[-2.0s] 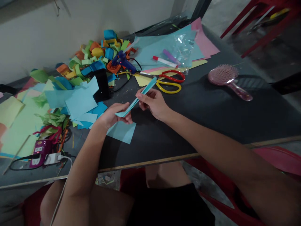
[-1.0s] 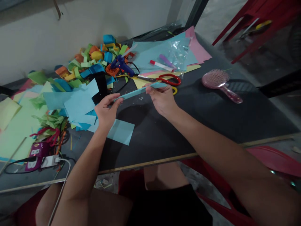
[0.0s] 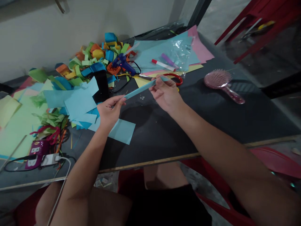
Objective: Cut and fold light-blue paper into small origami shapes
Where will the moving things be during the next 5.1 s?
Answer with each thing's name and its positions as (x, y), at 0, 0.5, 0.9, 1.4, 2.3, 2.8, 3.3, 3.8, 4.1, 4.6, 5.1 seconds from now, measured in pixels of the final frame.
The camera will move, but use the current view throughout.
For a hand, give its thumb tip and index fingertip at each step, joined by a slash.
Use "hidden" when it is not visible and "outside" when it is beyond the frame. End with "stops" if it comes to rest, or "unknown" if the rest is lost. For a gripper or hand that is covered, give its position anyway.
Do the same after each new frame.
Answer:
folded light-blue paper strip: (143, 88) (142, 88) (142, 87) (146, 88) (150, 82) (146, 91) (146, 91) (136, 103) (138, 107) (140, 101) (138, 100)
left hand: (125, 98)/(124, 96) (127, 98)/(127, 98) (125, 97)/(124, 100) (132, 103)/(129, 105) (128, 101)/(126, 102) (129, 102)/(128, 98) (132, 105)/(133, 105) (138, 108)/(138, 115) (138, 111)/(136, 118) (139, 110)/(140, 114) (127, 104)/(130, 101)
right hand: (153, 78)/(154, 80) (153, 76)/(153, 79) (158, 72)/(153, 77) (148, 86)/(151, 87) (154, 80)/(154, 83) (143, 92)/(145, 90) (139, 95)/(140, 94) (133, 102)/(139, 104) (137, 97)/(134, 99) (143, 104)/(132, 95) (137, 107)/(133, 94)

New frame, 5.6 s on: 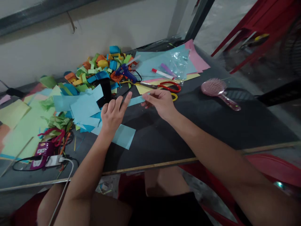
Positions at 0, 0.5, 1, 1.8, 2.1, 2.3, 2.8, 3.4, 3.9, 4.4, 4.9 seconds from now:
folded light-blue paper strip: (136, 100) (135, 100) (134, 100) (136, 94) (135, 99) (136, 101) (127, 98) (130, 106) (130, 107) (127, 105) (125, 108)
left hand: (122, 105)/(129, 93) (122, 105)/(127, 93) (125, 105)/(127, 93) (121, 100)/(119, 99) (122, 102)/(120, 96) (127, 106)/(123, 101) (113, 98)/(114, 99) (130, 107)/(130, 103) (129, 107)/(130, 104) (127, 107)/(126, 104) (124, 112)/(123, 108)
right hand: (141, 96)/(141, 97) (142, 93)/(143, 97) (138, 98)/(139, 104) (147, 91)/(150, 95) (147, 97)/(150, 98) (148, 96)/(152, 98) (140, 100)/(148, 83) (138, 106)/(136, 108) (139, 105)/(138, 105) (140, 104)/(139, 102) (141, 107)/(140, 105)

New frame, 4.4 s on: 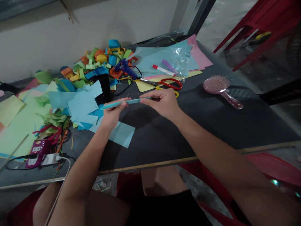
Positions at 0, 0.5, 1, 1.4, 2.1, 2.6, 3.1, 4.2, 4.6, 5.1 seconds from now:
folded light-blue paper strip: (127, 102) (124, 105) (123, 103) (123, 101) (125, 99) (124, 98) (127, 96) (128, 94) (131, 92) (130, 92)
left hand: (126, 103)/(125, 100) (124, 109)/(122, 104) (126, 107)/(125, 101) (122, 101)/(123, 99) (124, 102)/(121, 99) (112, 95)/(113, 96) (108, 92)/(116, 98) (98, 93)/(114, 98) (111, 95)/(111, 92) (109, 93)/(111, 95)
right hand: (140, 101)/(139, 99) (141, 104)/(140, 101) (141, 103)/(140, 101) (140, 102)/(139, 101) (142, 98)/(140, 98) (141, 98)/(139, 98) (142, 95)/(142, 96) (144, 93)/(144, 94) (145, 91)/(146, 93) (145, 91)/(145, 92)

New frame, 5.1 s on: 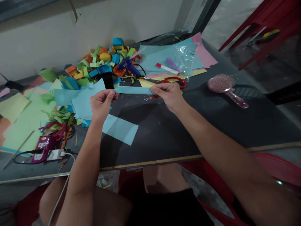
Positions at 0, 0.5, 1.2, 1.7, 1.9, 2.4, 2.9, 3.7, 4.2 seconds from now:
folded light-blue paper strip: (135, 90) (134, 91) (134, 94) (134, 94) (135, 94) (135, 96) (135, 96) (141, 104) (141, 105)
left hand: (114, 90)/(115, 92) (119, 94)/(118, 93) (123, 96)/(121, 93) (120, 93)/(121, 96) (120, 93)/(121, 95) (124, 95)/(123, 96) (124, 95)/(124, 96) (137, 109)/(137, 107) (139, 108)/(139, 106)
right hand: (149, 88)/(149, 90) (149, 89)/(150, 91) (148, 91)/(149, 93) (148, 91)/(148, 92) (148, 91)/(148, 92) (148, 92)/(148, 93) (148, 91)/(148, 92) (141, 105)/(137, 101) (140, 104)/(137, 106)

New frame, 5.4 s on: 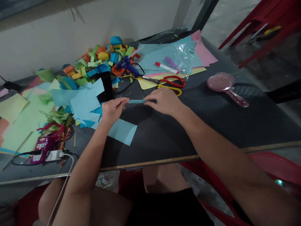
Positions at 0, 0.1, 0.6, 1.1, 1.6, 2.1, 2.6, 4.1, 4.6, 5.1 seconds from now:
folded light-blue paper strip: (136, 102) (137, 102) (136, 95) (134, 98) (135, 116) (137, 119) (135, 123) (121, 110) (123, 111) (123, 112)
scissors with red and yellow handles: (164, 83) (164, 83) (164, 83) (164, 83) (164, 83) (164, 83) (164, 83) (163, 93) (144, 101) (143, 107)
left hand: (128, 101)/(130, 100) (127, 100)/(129, 100) (117, 94)/(119, 94) (98, 88)/(117, 98) (144, 110)/(143, 116) (137, 102)/(136, 101) (135, 100)/(132, 102) (123, 92)/(123, 98) (125, 92)/(128, 98) (122, 93)/(126, 101)
right hand: (145, 103)/(142, 103) (146, 102)/(143, 102) (145, 99)/(147, 100) (150, 90)/(148, 89) (145, 89)/(139, 87) (136, 103)/(137, 104) (134, 107)/(135, 108) (170, 98)/(170, 92) (135, 110)/(142, 107) (134, 113)/(147, 113)

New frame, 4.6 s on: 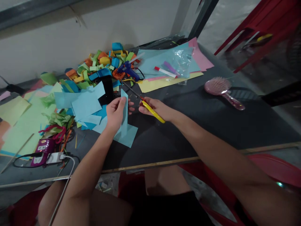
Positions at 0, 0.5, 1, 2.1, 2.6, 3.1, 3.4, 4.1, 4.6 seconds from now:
scissors with red and yellow handles: (145, 104) (145, 109) stops
right hand: (136, 112)/(143, 109) (136, 115)/(148, 116) (137, 116)/(149, 116) (136, 116)/(151, 116) (134, 116)/(151, 116) (136, 116)/(152, 116) (135, 115)/(153, 115) (136, 118)/(147, 116) (136, 118)/(148, 117)

